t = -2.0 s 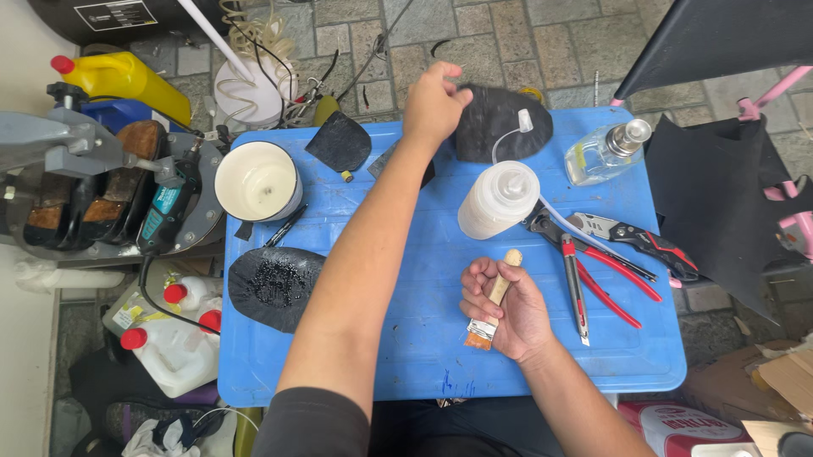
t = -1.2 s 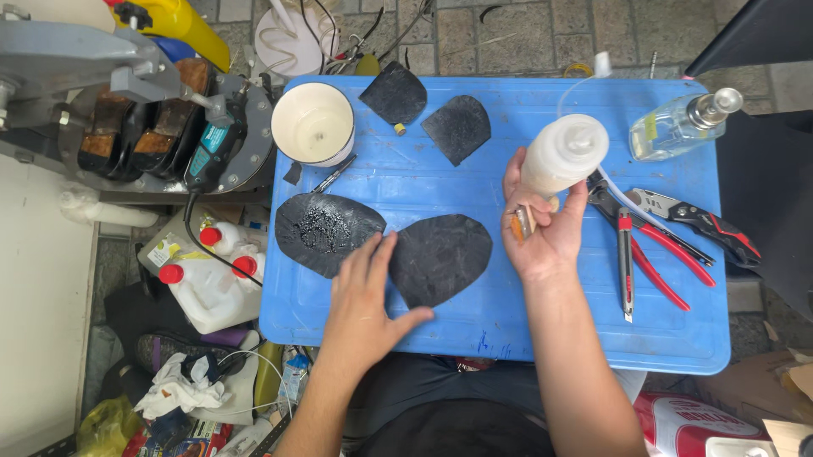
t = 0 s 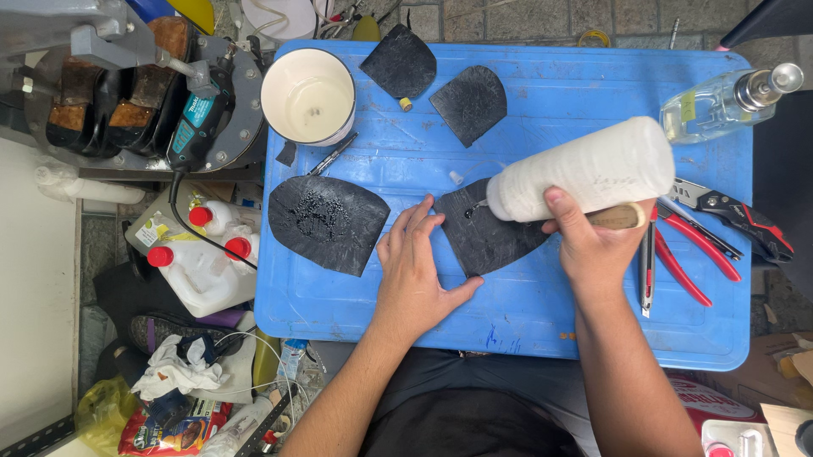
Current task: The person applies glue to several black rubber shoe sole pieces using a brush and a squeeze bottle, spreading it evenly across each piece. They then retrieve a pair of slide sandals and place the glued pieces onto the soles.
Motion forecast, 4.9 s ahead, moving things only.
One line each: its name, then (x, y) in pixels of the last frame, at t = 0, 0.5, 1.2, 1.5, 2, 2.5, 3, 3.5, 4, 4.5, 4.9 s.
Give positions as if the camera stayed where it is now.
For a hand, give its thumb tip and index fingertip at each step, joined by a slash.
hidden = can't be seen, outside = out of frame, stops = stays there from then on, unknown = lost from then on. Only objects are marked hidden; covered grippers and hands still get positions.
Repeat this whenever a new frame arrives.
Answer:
black rubber half-sole piece: (489, 231) (493, 223) (479, 228) (488, 222) (490, 230) (484, 236) (492, 245) (493, 248) (495, 244) (507, 243) (506, 242)
wooden-handled glue brush: (607, 218) (669, 244) (603, 247) (644, 252) (599, 249) (539, 173) (611, 216) (547, 198) (572, 172) (589, 186) (591, 198)
white plastic squeeze bottle: (579, 171) (647, 191) (578, 197) (615, 203) (601, 195) (564, 99) (582, 92) stops
left hand: (479, 285)/(439, 215) (478, 283)/(440, 223) (476, 283)/(439, 236) (475, 281)/(439, 234) (461, 289)/(434, 233) (478, 299)/(437, 213) (495, 337)/(442, 244) (460, 309)/(468, 210) (464, 308)/(468, 217) (496, 312)/(469, 221) (501, 307)/(466, 222)
right hand: (554, 189)/(600, 165) (615, 204)/(684, 185) (557, 207)/(610, 187) (598, 213)/(619, 203) (659, 193)/(605, 182) (603, 104)/(539, 97) (672, 184)/(616, 180) (524, 210)/(540, 189) (543, 176)/(561, 161) (563, 187)/(582, 176) (564, 195)/(585, 188)

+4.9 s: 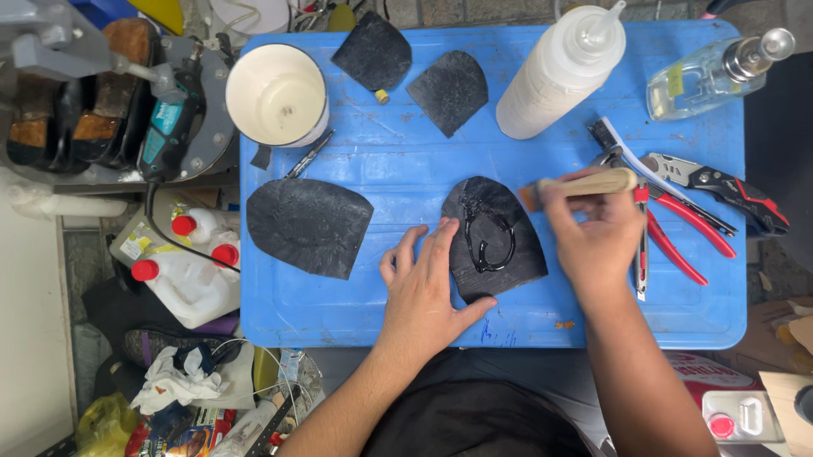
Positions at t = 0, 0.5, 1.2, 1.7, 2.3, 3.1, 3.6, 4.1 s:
black rubber half-sole piece: (493, 237) (502, 235) (474, 265) (466, 246) (467, 245) (470, 279) (461, 262) (464, 260)
wooden-handled glue brush: (578, 187) (595, 203) (565, 202) (534, 205) (522, 182) (567, 232) (491, 201) (490, 197)
left hand: (492, 304)/(450, 220) (453, 190)/(448, 166) (415, 264)/(390, 253) (421, 276)/(392, 278) (435, 294)/(411, 302) (486, 356)/(438, 277) (486, 326)/(428, 239) (489, 318)/(428, 234)
right hand: (550, 185)/(571, 176) (568, 207)/(592, 189) (536, 206)/(552, 197) (514, 212)/(528, 190) (505, 187)/(522, 176) (555, 234)/(568, 222) (475, 215)/(485, 198) (469, 205)/(478, 186)

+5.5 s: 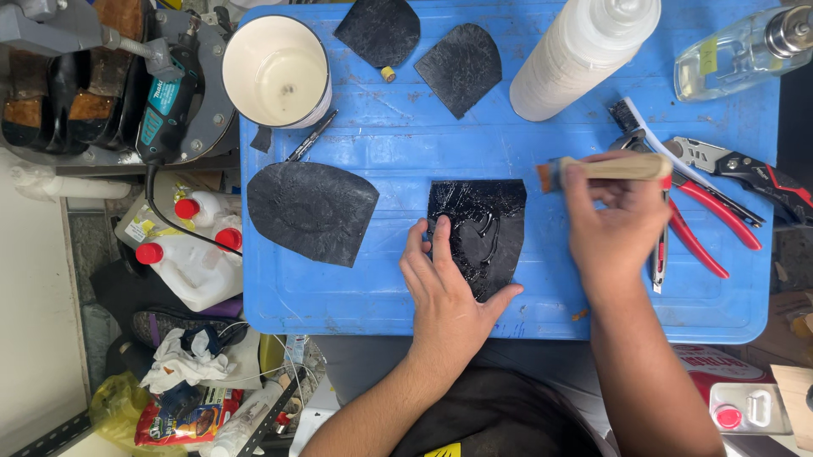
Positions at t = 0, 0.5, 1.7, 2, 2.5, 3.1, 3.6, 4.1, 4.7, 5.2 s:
black rubber half-sole piece: (479, 235) (478, 234) (479, 231) (491, 234) (492, 240) (495, 244) (495, 233) (491, 233) (487, 220) (488, 216)
wooden-handled glue brush: (602, 170) (576, 193) (545, 186) (573, 183) (557, 211) (578, 208) (510, 238) (580, 218) (586, 212) (614, 212)
left hand: (523, 294)/(440, 222) (452, 309)/(437, 183) (492, 289)/(416, 214) (489, 292)/(425, 222) (467, 294)/(463, 170) (490, 298)/(449, 207) (489, 314)/(433, 216) (496, 299)/(428, 218) (513, 280)/(429, 212) (519, 277)/(431, 208)
right hand: (575, 165)/(595, 165) (560, 191)/(572, 178) (525, 190)/(544, 180) (543, 187)/(562, 179) (535, 216)/(550, 205) (554, 208)/(576, 197) (488, 244)/(499, 229) (547, 204)/(568, 202) (550, 203)/(572, 196) (579, 199)/(600, 195)

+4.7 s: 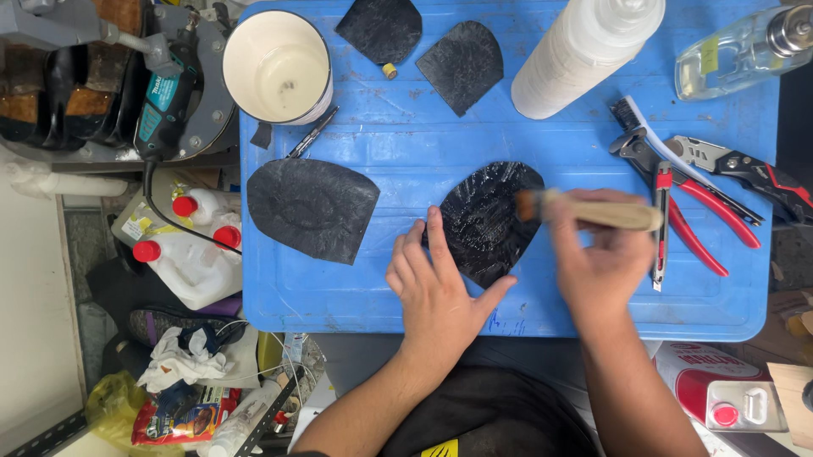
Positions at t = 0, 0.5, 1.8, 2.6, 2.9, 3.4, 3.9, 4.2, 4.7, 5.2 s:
black rubber half-sole piece: (488, 221) (489, 216) (494, 203) (482, 208) (490, 226) (501, 226) (495, 230) (490, 235) (493, 227) (499, 222)
wooden-handled glue brush: (587, 212) (615, 212) (621, 205) (580, 173) (586, 181) (611, 190) (543, 194) (514, 178) (534, 144) (571, 150)
left hand: (514, 281)/(429, 213) (519, 277)/(432, 209) (535, 255)/(527, 248) (454, 289)/(428, 270) (482, 321)/(438, 239) (499, 306)/(458, 185) (499, 311)/(453, 184) (498, 311)/(449, 183) stops
right hand: (550, 203)/(572, 196) (580, 199)/(600, 195) (609, 200)/(624, 192) (566, 168)/(578, 162) (562, 184)/(580, 172) (585, 189)/(602, 177) (521, 200)/(532, 188) (489, 189)/(498, 176) (504, 146)/(517, 135) (539, 146)/(551, 147)

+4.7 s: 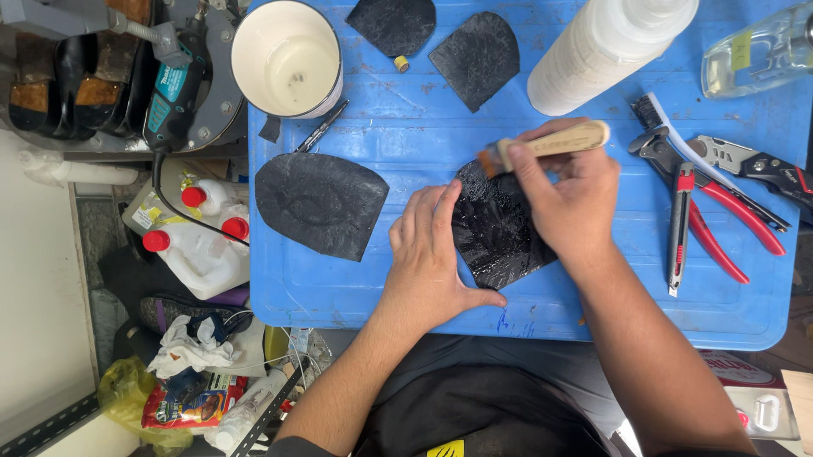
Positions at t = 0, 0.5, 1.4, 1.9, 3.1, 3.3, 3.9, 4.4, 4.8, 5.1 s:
black rubber half-sole piece: (499, 228) (505, 224) (505, 224) (499, 219) (521, 228) (531, 225) (737, 170) outside outside (608, 75)
wooden-handled glue brush: (544, 145) (583, 152) (596, 177) (552, 223) (671, 232) (689, 228) (808, 268) (794, 269) (798, 280) (810, 293)
left hand: (504, 309)/(451, 182) (504, 309)/(450, 183) (504, 309)/(456, 182) (505, 309)/(462, 181) (520, 329)/(470, 193) (541, 306)/(502, 178) (688, 268)/outside unknown
right hand: (513, 145)/(527, 135) (549, 147)/(562, 148) (558, 171)/(576, 166) (528, 224)/(538, 217) (648, 222)/(672, 217) (664, 220)/(690, 215) (801, 254)/outside (778, 258)/(803, 259) (798, 278)/(800, 267) outside/(772, 257)

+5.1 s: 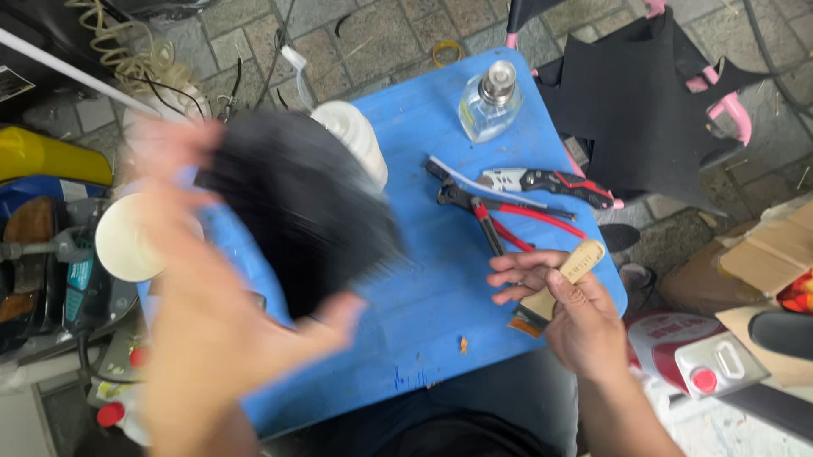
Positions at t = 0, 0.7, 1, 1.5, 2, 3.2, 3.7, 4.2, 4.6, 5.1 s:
black rubber half-sole piece: (302, 209) (587, 268) (671, 184) (611, 113) (611, 113) hidden hidden hidden hidden hidden
wooden-handled glue brush: (556, 288) (626, 292) (722, 227) hidden hidden (380, 280) (382, 277) (381, 275) (374, 279) (379, 262)
small black rubber heel piece: (284, 191) (284, 191) (284, 191) (284, 191) (318, 235) (346, 343) (342, 336) (343, 333) (341, 335) (284, 321)
left hand: (344, 294)/(201, 168) (565, 371)/(576, 209) (425, 311)/(403, 257) (314, 240)/(262, 201) (337, 264)/(269, 201) (309, 327)/(309, 323) (296, 328)/(304, 309) (304, 325)/(310, 308) (315, 317)/(320, 308) (237, 343)/(238, 356)
right hand: (557, 279)/(527, 268) (634, 275)/(616, 257) (732, 208)/(725, 191) unknown

